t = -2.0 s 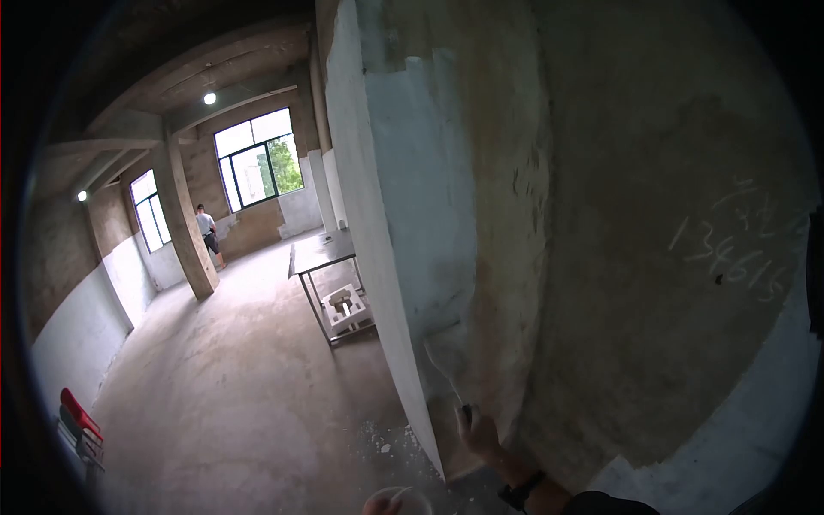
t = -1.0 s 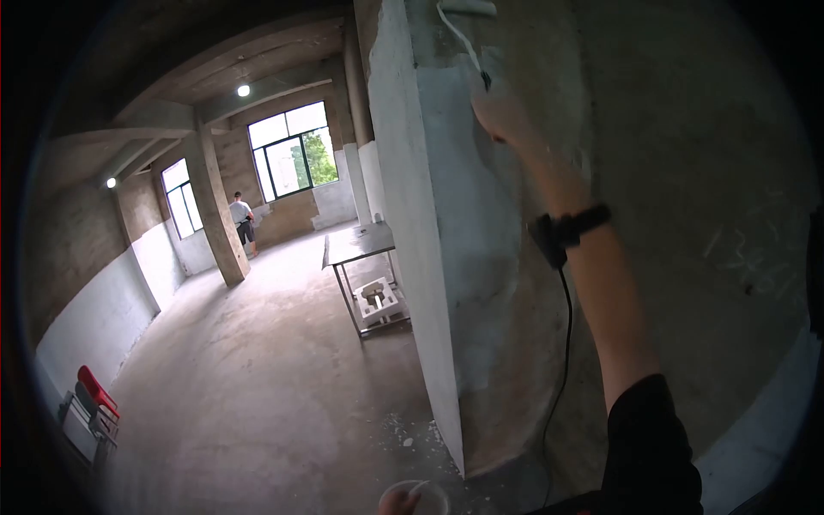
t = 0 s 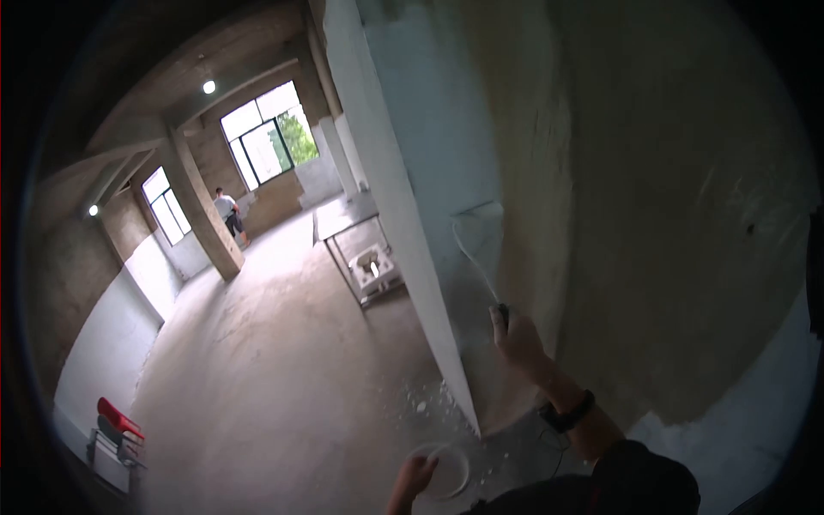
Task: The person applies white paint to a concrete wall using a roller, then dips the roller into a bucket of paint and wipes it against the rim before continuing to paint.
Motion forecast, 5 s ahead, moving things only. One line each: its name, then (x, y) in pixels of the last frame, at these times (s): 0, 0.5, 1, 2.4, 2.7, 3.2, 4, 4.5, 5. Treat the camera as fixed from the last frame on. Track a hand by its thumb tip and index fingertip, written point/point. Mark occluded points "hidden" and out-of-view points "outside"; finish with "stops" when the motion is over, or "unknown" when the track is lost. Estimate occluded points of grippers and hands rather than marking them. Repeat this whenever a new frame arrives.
small paint roller with black handle: (471, 257) (489, 361) (487, 290) (450, 337) (469, 361) (490, 405) (550, 449) (486, 478) (473, 480)
white paint bucket: (439, 471) (439, 482) (437, 488) (439, 481) (434, 482) (433, 483) (453, 470) (453, 456) (437, 477)
left hand: (438, 459)/(432, 463) (439, 470)/(431, 480) (432, 476)/(426, 488) (434, 473)/(425, 486) (432, 473)/(424, 488) (431, 476)/(423, 488) (442, 462)/(439, 472) (455, 440)/(459, 453) (431, 456)/(445, 470)
right hand: (494, 313)/(501, 320) (506, 396)/(514, 399) (503, 335)/(507, 340) (469, 376)/(478, 379) (483, 394)/(487, 396) (510, 424)/(520, 430) (596, 457)/(612, 459) (533, 477)/(553, 477) (496, 475)/(507, 466)

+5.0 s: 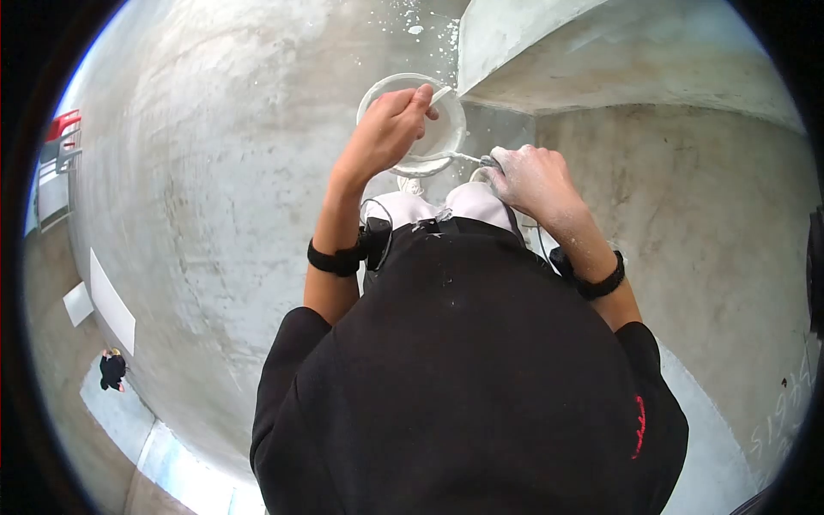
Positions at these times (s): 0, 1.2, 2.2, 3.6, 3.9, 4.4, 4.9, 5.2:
small paint roller with black handle: (453, 156) (442, 133) (447, 131) (450, 132) (446, 131) (436, 138) (433, 150) (433, 151)
white paint bucket: (412, 125) (395, 108) (402, 105) (405, 114) (400, 112) (392, 109) (393, 113) (386, 118)
left hand: (428, 86)/(429, 119) (403, 78)/(404, 110) (407, 79)/(406, 111) (365, 54)/(419, 106) (382, 53)/(420, 101) (406, 68)/(417, 102) (419, 83)/(418, 107) (411, 101)/(411, 119)
right hand: (490, 172)/(507, 170) (667, 99)/(542, 39) (600, 273)/(672, 212) (713, 102)/(636, 7) (622, 66)/(586, 48) (454, 154)/(480, 133) (469, 172)/(480, 170) (462, 169)/(478, 166)

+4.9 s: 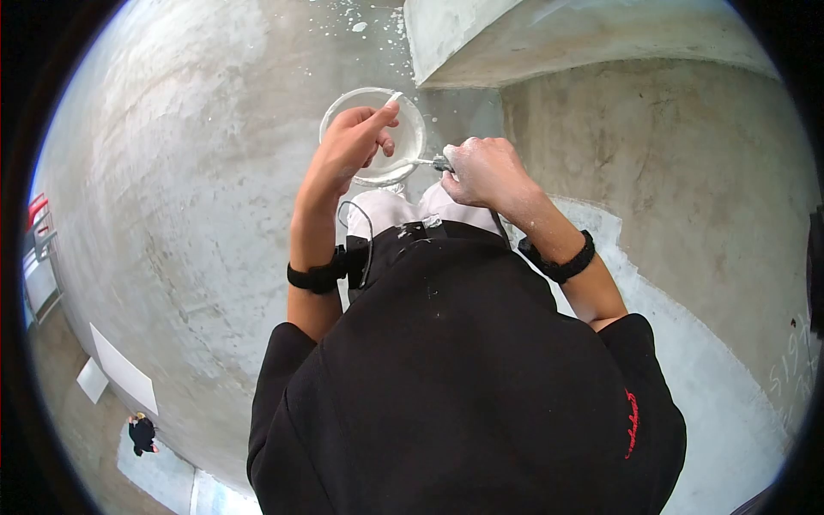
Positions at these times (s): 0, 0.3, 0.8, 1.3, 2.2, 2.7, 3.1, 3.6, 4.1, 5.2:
small paint roller with black handle: (417, 161) (417, 162) (403, 186) (420, 189) (508, 152) (515, 144) (529, 134) (606, 36) (545, 37) hidden
white paint bucket: (373, 136) (365, 139) (337, 178) (349, 190) (472, 109) (475, 105) (449, 112) (415, 116) (416, 120) (403, 127)
left hand: (394, 103)/(396, 124) (387, 119)/(389, 135) (363, 143)/(359, 149) (364, 151)/(357, 156) (490, 86)/(476, 100) (487, 83)/(474, 89) (452, 88)/(442, 99) (416, 93)/(411, 105) (413, 100)/(409, 117) (410, 108)/(403, 121)
right hand: (457, 176)/(466, 171) (450, 175)/(464, 168) (442, 182)/(450, 165) (463, 186)/(463, 170) (568, 186)/(565, 170) (568, 181)/(564, 169) (574, 179)/(573, 165) (615, 115)/(610, 112) (555, 102)/(545, 107) (678, 59)/(649, 61)

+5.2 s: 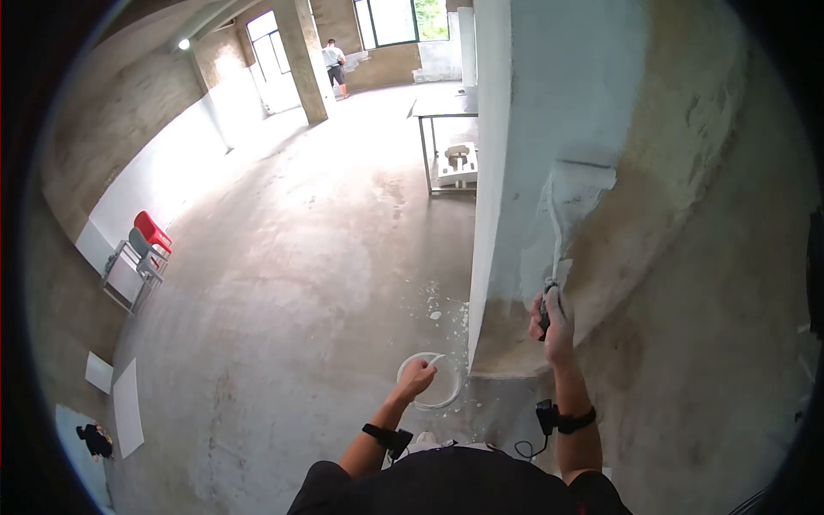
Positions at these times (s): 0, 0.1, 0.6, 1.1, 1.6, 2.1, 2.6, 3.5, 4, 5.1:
small paint roller with black handle: (556, 225) (558, 219) (521, 304) (511, 333) (556, 267) (584, 175) (536, 290) (538, 306) (550, 197) (520, 341)
right hand: (553, 290)/(539, 304) (556, 284)/(542, 300) (522, 347)/(514, 362) (514, 370)/(508, 386) (548, 318)/(536, 338) (585, 244)/(571, 275) (537, 335)/(528, 356) (537, 347)/(529, 366) (552, 261)/(541, 285) (520, 368)/(512, 387)

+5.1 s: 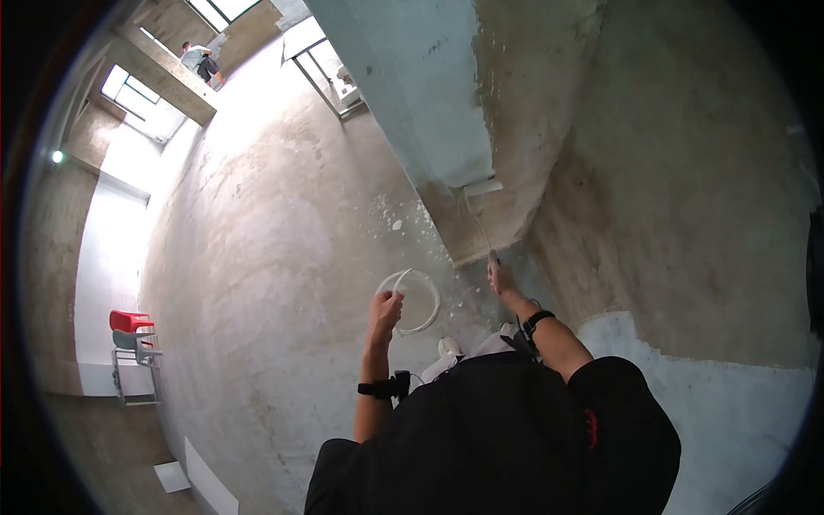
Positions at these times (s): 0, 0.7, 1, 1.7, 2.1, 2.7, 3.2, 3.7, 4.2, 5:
small paint roller with black handle: (476, 220) (490, 69) (481, 14) (487, 204) (489, 220) (458, 136) (450, 145) (476, 212) (487, 223) (447, 132)
right hand: (490, 248)/(490, 270) (506, 130)/(503, 164) (503, 81)/(502, 113) (503, 233)/(506, 255) (504, 246)/(505, 260) (485, 183)/(486, 208) (476, 188)/(477, 213) (495, 240)/(494, 256) (499, 243)/(502, 258) (477, 178)/(473, 196)

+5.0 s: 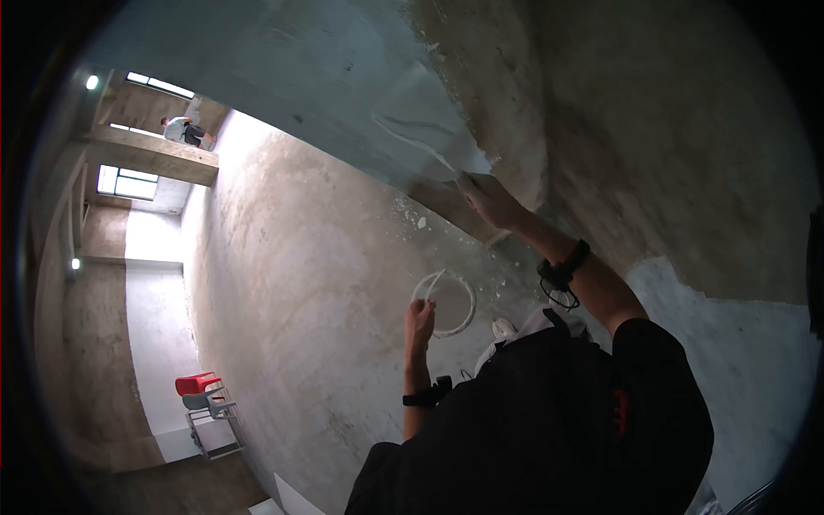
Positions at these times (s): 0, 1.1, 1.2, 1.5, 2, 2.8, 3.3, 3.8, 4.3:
small paint roller with black handle: (415, 142) (492, 194) (494, 195) (506, 202) (508, 215) (490, 184) (415, 129) (463, 177) (485, 212)
white paint bucket: (443, 303) (443, 304) (441, 304) (439, 306) (437, 309) (427, 313) stops
right hand: (460, 178)/(464, 196) (517, 216)/(522, 234) (519, 217)/(524, 236) (520, 223)/(532, 235) (521, 227)/(529, 244) (525, 211)/(534, 236) (465, 187)/(468, 218) (493, 213)/(500, 241) (510, 233)/(518, 255)

